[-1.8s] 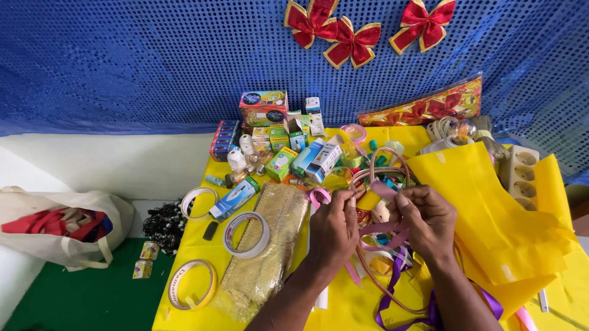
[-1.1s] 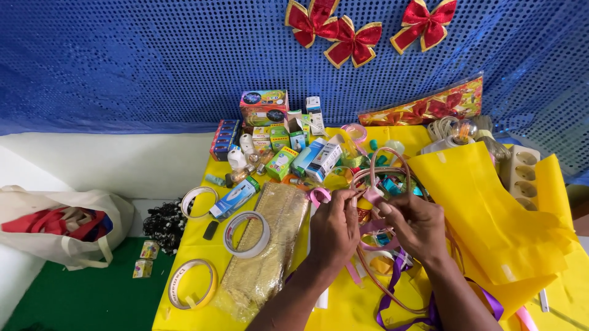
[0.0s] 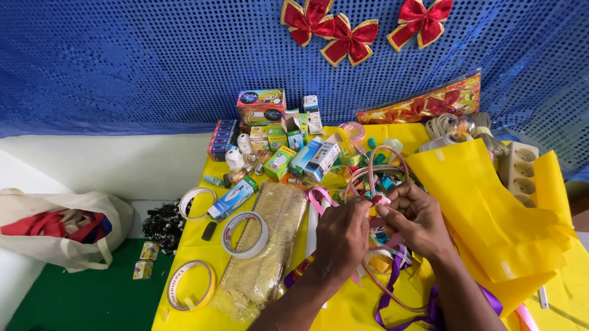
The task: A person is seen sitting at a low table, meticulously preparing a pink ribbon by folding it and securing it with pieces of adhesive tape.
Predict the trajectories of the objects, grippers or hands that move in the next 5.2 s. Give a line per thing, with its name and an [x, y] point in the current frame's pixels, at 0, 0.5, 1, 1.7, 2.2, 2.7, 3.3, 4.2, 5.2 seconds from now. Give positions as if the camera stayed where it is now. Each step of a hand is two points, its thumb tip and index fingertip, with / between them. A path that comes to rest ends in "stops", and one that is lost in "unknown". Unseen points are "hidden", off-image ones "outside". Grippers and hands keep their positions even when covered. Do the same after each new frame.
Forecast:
red and yellow tube wrapped with purple ribbon: [333, 242] [334, 242] [334, 241] [336, 240] [347, 229] [352, 217] stops
left hand: [367, 209]/[368, 202] [373, 214]/[373, 203] [372, 217]/[375, 200] [369, 216]/[377, 194] [371, 218]/[380, 198] [370, 219]/[375, 192] [367, 224]/[374, 193] [367, 227]/[368, 198] [368, 223]/[367, 200]

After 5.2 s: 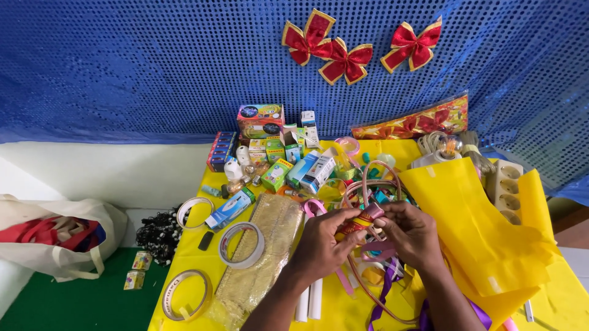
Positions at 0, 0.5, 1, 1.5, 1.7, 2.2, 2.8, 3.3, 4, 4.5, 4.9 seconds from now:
red and yellow tube wrapped with purple ribbon: [348, 229] [353, 229] [347, 234] [345, 231] [346, 230] [349, 231] [345, 237] [324, 243] [321, 240] [317, 230] [318, 230]
left hand: [363, 235]/[362, 213] [357, 231]/[366, 221] [363, 241]/[361, 218] [359, 236]/[356, 211] [360, 236]/[355, 213] [362, 235]/[360, 214] [363, 242]/[359, 217] [359, 232]/[356, 210] [358, 229]/[357, 212] [353, 224]/[355, 207] [355, 221]/[356, 204]

